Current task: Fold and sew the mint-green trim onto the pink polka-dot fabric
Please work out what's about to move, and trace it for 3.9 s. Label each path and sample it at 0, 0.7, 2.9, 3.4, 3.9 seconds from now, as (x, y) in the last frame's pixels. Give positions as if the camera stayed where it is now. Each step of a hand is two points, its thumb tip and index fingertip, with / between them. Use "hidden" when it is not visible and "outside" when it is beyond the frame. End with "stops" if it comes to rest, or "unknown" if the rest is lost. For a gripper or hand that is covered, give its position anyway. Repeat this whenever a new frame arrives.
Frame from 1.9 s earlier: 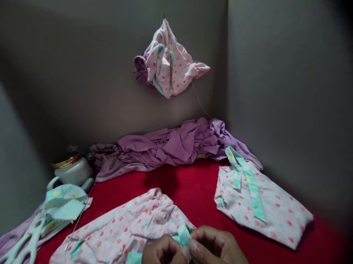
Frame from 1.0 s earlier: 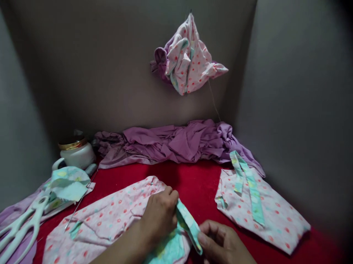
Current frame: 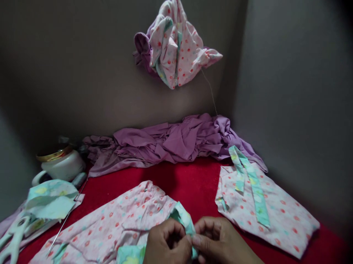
pink polka-dot fabric with mint-green trim: (124, 227) (122, 250) outside stops
needle with white thread: (211, 90) (211, 90) (269, 13) (221, 98) (180, 173)
right hand: (189, 235)/(192, 239) (188, 248)/(192, 244) outside (185, 181)/(198, 196) (181, 159)/(192, 172)

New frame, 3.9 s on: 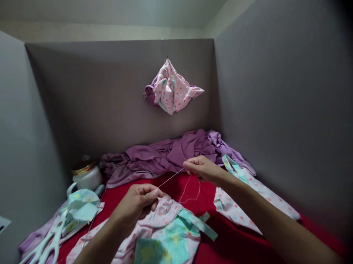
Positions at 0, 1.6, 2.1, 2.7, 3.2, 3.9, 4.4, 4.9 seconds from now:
needle with white thread: (179, 172) (183, 173) (148, 165) (163, 189) (166, 183) (140, 175) (169, 191) (164, 187)
right hand: (181, 164)/(189, 174) (170, 189)/(177, 199) (185, 159)/(193, 168) (167, 185)/(176, 197) (166, 178)/(171, 192) (176, 176)/(182, 185) (170, 186)/(178, 197) (170, 189)/(173, 200)

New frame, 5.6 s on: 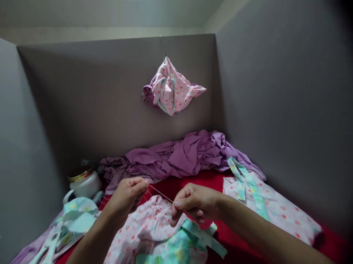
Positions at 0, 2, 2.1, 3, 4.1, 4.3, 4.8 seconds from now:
needle with white thread: (161, 193) (144, 194) (150, 194) (157, 201) (176, 203) (165, 201) (166, 195)
left hand: (155, 179)/(140, 191) (151, 182)/(144, 198) (153, 185)/(147, 202) (157, 191)/(152, 207) (183, 211)/(169, 228) (167, 192)/(161, 206) (161, 183)/(154, 197)

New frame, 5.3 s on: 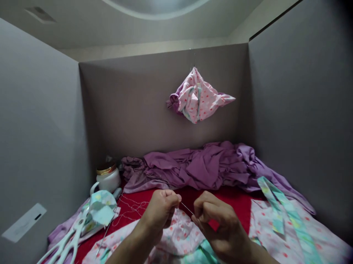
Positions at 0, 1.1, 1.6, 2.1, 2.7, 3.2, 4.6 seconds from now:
pink polka-dot fabric with mint-green trim: (172, 246) (172, 246) (172, 246) (189, 251) (175, 249) (176, 245) (175, 257)
needle with white thread: (187, 208) hidden (156, 204) (156, 206) (151, 205) stops

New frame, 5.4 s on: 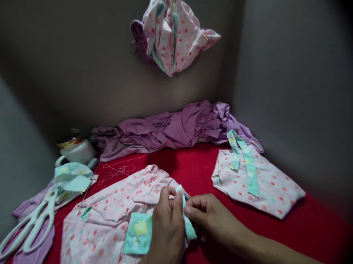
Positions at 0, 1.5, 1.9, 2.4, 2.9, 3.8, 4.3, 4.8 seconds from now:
pink polka-dot fabric with mint-green trim: (127, 216) (117, 220) (118, 219) (118, 215) (117, 213) (117, 214) (117, 214) (121, 214)
left hand: (180, 191)/(179, 198) (186, 209)/(188, 221) (187, 210)/(187, 221) (174, 206)/(179, 202) (177, 217)/(185, 226) (180, 219)/(189, 226) (181, 223)/(190, 232) (179, 215)/(184, 225)
right hand: (178, 208)/(187, 222) (186, 213)/(188, 214) (184, 210)/(188, 212) (187, 204)/(186, 210) (186, 208)/(187, 215) (185, 210)/(183, 218) (185, 217)/(186, 223) (183, 214)/(188, 214)

